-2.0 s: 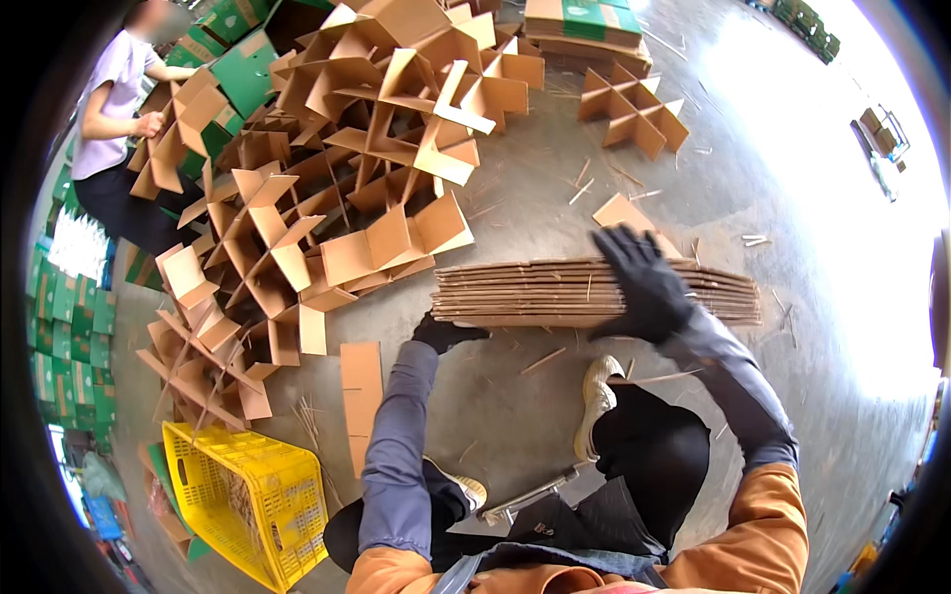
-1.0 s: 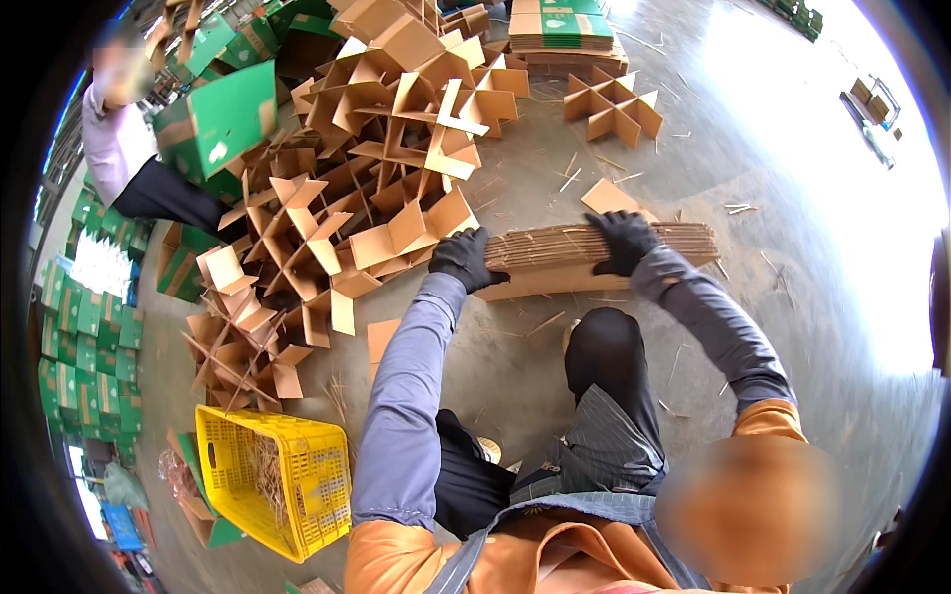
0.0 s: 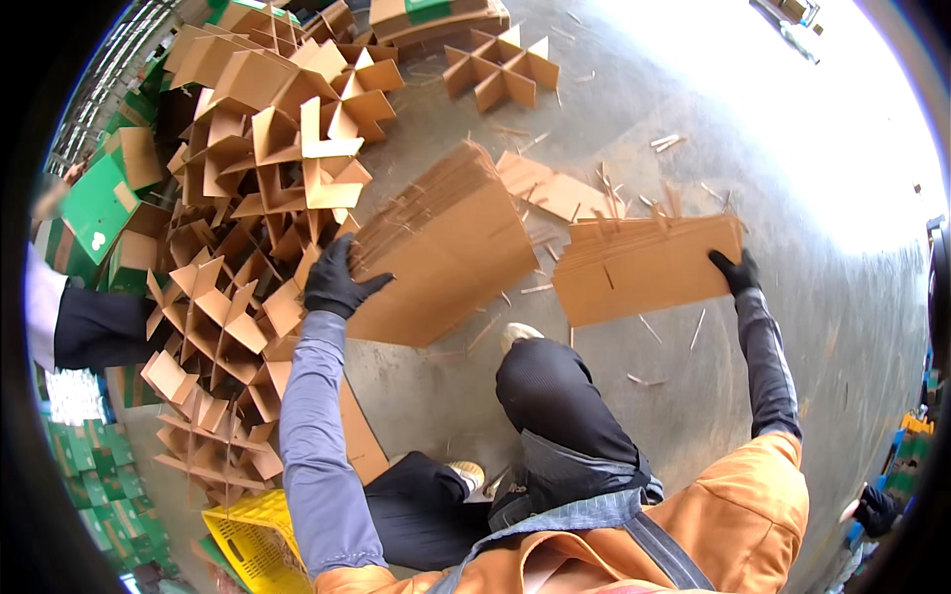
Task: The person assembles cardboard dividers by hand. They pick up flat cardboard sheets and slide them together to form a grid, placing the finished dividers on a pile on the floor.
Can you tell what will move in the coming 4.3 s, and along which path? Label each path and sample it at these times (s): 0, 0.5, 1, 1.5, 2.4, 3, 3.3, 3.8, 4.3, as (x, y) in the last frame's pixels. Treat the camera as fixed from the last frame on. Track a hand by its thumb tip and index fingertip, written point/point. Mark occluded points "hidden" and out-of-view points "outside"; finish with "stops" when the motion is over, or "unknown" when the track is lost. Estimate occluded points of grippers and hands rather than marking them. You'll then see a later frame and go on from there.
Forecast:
large stack of slotted cardboard sheets: (438, 249) (456, 254) (448, 268) (422, 301) (434, 305) (418, 323) (453, 342) (411, 333) (416, 342)
small stack of cardboard sheets: (649, 267) (644, 310) (627, 333) stops
small stack of cardboard sheets: hidden hidden hidden (530, 265) (586, 227) stops
left hand: (388, 278)/(352, 236) (425, 275)/(390, 226) (437, 279)/(399, 235) (436, 293)/(391, 257) (449, 306)/(409, 265) (408, 323)/(366, 302) (442, 364)/(408, 331) (388, 356)/(350, 314) (401, 376)/(357, 334)
right hand: (709, 255)/(725, 251) (703, 289)/(718, 292) (502, 249)/(490, 188) (509, 260)/(505, 203) (459, 295)/(418, 235) (432, 305)/(427, 253) (491, 340)/(468, 288) (437, 313)/(422, 263) (466, 320)/(423, 278)

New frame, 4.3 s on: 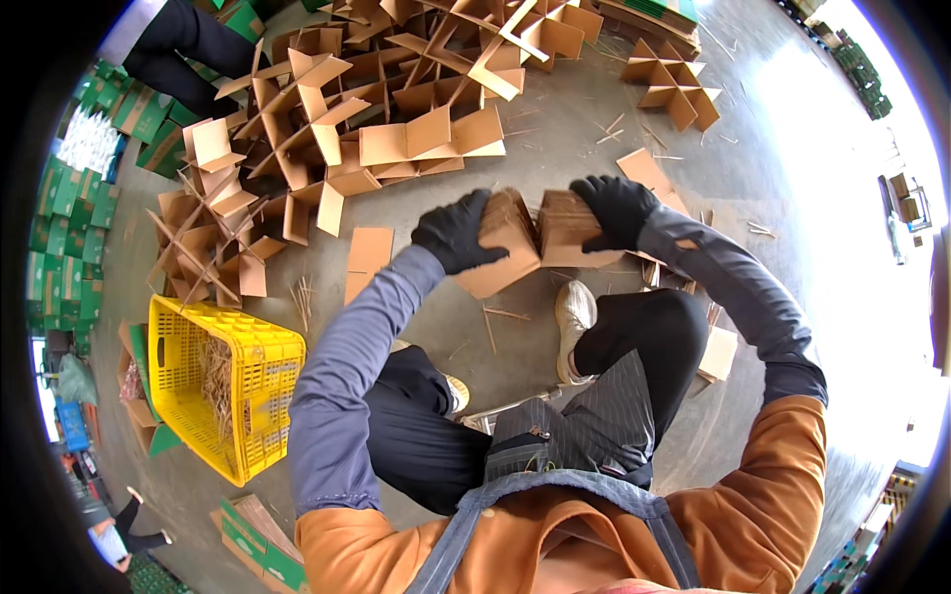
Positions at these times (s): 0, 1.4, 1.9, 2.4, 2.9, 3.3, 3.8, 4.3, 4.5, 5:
large stack of slotted cardboard sheets: (535, 235) (446, 242) (444, 218) (444, 217) (446, 223) (445, 224) (448, 222) (439, 222) (442, 224) (448, 215)
handful of cardboard scraps: hidden (445, 278) (389, 249) (395, 231) (429, 209) (458, 191) (420, 243) (421, 242) (414, 252) (423, 228)
left hand: (498, 256)/(480, 194) (439, 317)/(398, 270) (426, 291)/(384, 260) (434, 294)/(389, 258) (439, 294)/(393, 254) (445, 283)/(399, 242) (444, 274)/(400, 240) (446, 274)/(403, 240) (439, 269)/(403, 242) (447, 275)/(404, 241)
right hand: (589, 243)/(580, 186) (441, 301)/(463, 299) (380, 245)/(384, 243) (388, 218)/(393, 237) (447, 239)/(471, 209) (448, 185)/(455, 196) (417, 244)/(430, 240) (420, 247)/(419, 242) (411, 254)/(419, 260) (403, 237)/(412, 234)

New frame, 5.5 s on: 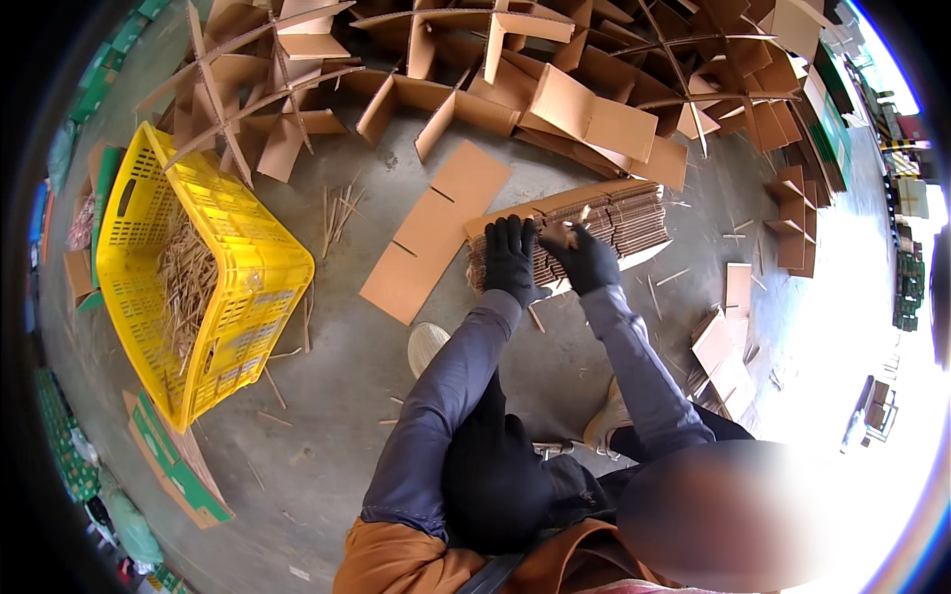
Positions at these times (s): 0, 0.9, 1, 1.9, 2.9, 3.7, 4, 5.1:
large stack of slotted cardboard sheets: (572, 235) (587, 220) (576, 225) (392, 231) (399, 235) stops
handful of cardboard scraps: (565, 233) (177, 343) (170, 346) hidden hidden hidden hidden hidden
slotted cardboard sheet: hidden hidden hidden (423, 254) (593, 323) (605, 318) (594, 336) (645, 306)
slotted cardboard sheet: hidden hidden hidden hidden (450, 266) (480, 312) (513, 316) (627, 238)
left hand: (545, 285)/(526, 221) (556, 268)/(545, 206) (546, 277)/(533, 215) (368, 288)/(312, 233) (450, 270)/(434, 240) (521, 300)/(525, 285) (538, 315)/(547, 303) (496, 281)/(494, 267)
right hand: (541, 242)/(562, 239) (143, 333)/(135, 288) (187, 306)/(175, 265) (439, 256)/(448, 277) (595, 307)/(606, 305) (605, 314)/(617, 295) (590, 327)/(599, 314) (620, 341)/(634, 333)

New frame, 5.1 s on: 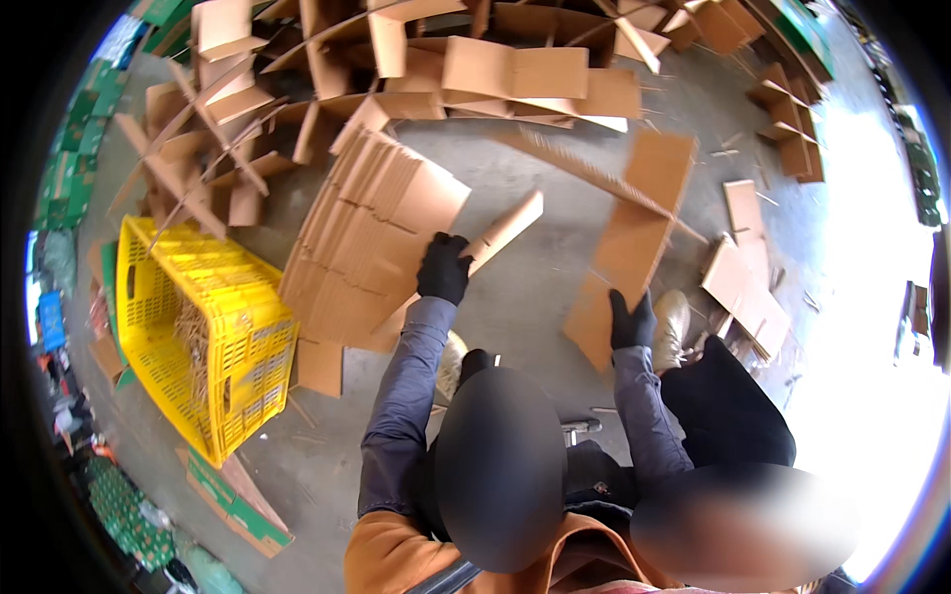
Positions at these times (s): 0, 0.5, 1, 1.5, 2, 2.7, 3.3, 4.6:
slotted cardboard sheet: (632, 249) (577, 250) (609, 250) (587, 236) (587, 236) (587, 236) (605, 245) (723, 116)
slotted cardboard sheet: (602, 181) (541, 224) (572, 235) (625, 222) (523, 236) (541, 232) (562, 227) hidden
slotted cardboard sheet: (468, 260) (544, 299) (571, 298) (541, 307) (541, 307) (541, 307) (553, 314) hidden
slotted cardboard sheet: hidden hidden (417, 257) (533, 216) (568, 266) (559, 263) (559, 260) hidden
slotted cardboard sheet: hidden hidden hidden hidden hidden hidden (402, 258) (550, 221)
left hand: (478, 258)/(473, 244) (570, 300)/(569, 294) (402, 276)/(381, 260) (483, 262)/(478, 242) (520, 287)/(518, 245) (523, 273)/(519, 227) (461, 253)/(433, 228) (421, 270)/(398, 243)
right hand: (618, 293)/(634, 282) (585, 306)/(608, 267) (620, 311)/(641, 272) (555, 231)/(565, 208) (561, 240)/(578, 230) (555, 244)/(573, 237) (569, 244)/(586, 218) (563, 218)/(572, 199)

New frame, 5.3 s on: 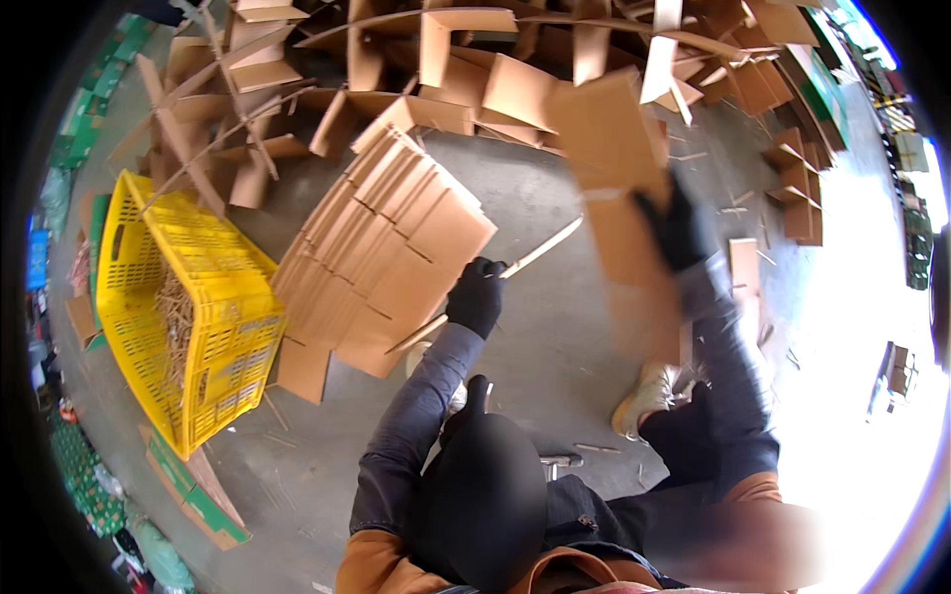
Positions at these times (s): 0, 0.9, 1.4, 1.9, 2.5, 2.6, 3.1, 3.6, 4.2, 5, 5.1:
slotted cardboard sheet: (624, 215) (557, 313) (681, 261) (660, 248) (586, 271) (586, 289) (596, 291) (619, 265) stops
slotted cardboard sheet: (487, 285) (513, 311) (631, 227) (605, 228) (541, 231) (542, 245) (560, 265) (644, 283) (546, 268) (567, 281) (574, 279)
slotted cardboard sheet: hidden hidden (419, 277) (462, 299) (547, 323) (527, 340) (560, 338) (561, 366) stops
slotted cardboard sheet: hidden hidden hidden hidden hidden hidden (404, 265) (541, 230) (578, 303) (560, 317) (556, 308)
left hand: (498, 283)/(496, 271) (537, 302)/(537, 294) (419, 286)/(392, 259) (485, 289)/(481, 272) (559, 322)/(573, 312) (560, 336)/(572, 325) (401, 272)/(373, 256) (471, 265)/(467, 248) (524, 298)/(522, 258) stops
right hand: (636, 189)/(659, 165) (548, 299)/(558, 260) (675, 229)/(697, 196) (653, 303)/(663, 302) (588, 326)/(609, 290) (586, 343)/(607, 307) (600, 354)/(627, 320) (587, 269)/(601, 248) (588, 278)/(608, 272) (558, 296)/(577, 294) (552, 293)/(570, 288)

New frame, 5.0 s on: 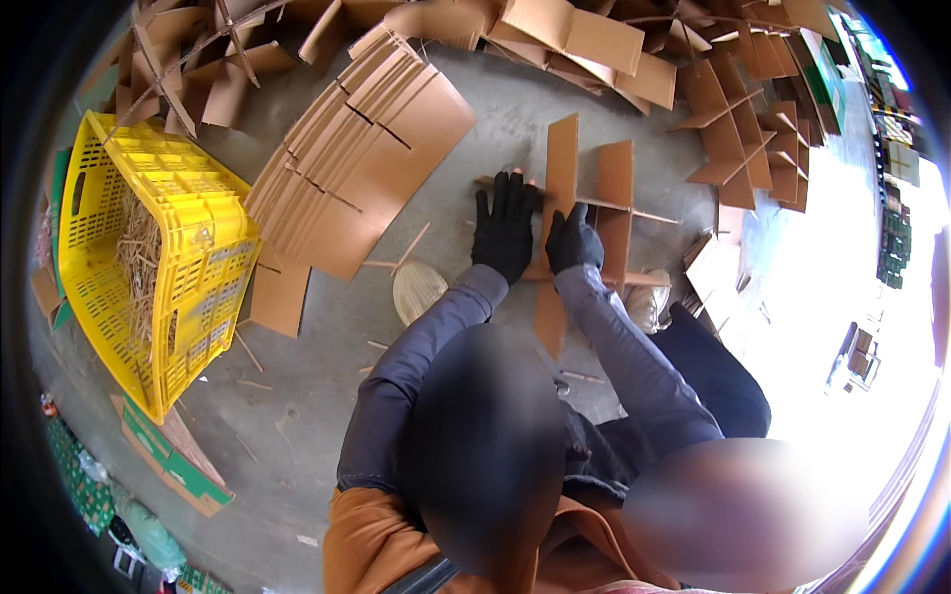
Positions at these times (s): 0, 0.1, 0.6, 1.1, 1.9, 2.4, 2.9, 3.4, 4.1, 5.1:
slotted cardboard sheet: (614, 223) (614, 223) outside hidden hidden hidden hidden hidden hidden hidden
slotted cardboard sheet: (557, 235) (550, 227) outside hidden hidden hidden hidden hidden hidden hidden
slotted cardboard sheet: hidden hidden (405, 168) (420, 170) (549, 217) (518, 228) (612, 254) (636, 218) (670, 216) (608, 206)
slotted cardboard sheet: hidden hidden hidden hidden (465, 233) (484, 223) (569, 215) (600, 175) (631, 104) (575, 179)
slotted cardboard sheet: hidden hidden hidden hidden hidden hidden hidden (401, 188) (459, 246) (583, 256)
slotted cardboard sheet: hidden hidden hidden hidden (414, 201) (418, 186) (382, 187) (419, 198) (473, 216) (491, 220)
left hand: (525, 222)/(531, 182) (527, 216)/(531, 176) (397, 180)/(362, 155) (390, 162)/(374, 151) (491, 222)/(493, 210) (468, 198)/(466, 178) (395, 197)/(364, 163) (415, 209)/(386, 170) (456, 258)/(455, 234) (555, 225)/(554, 220)
right hand: (556, 213)/(575, 214) (548, 211)/(566, 208) outside (454, 163)/(462, 166) (549, 199)/(566, 178) (516, 223)/(525, 190) (613, 241)/(645, 222) (634, 265)/(642, 266) (662, 261)/(668, 255) (599, 272)/(625, 246)

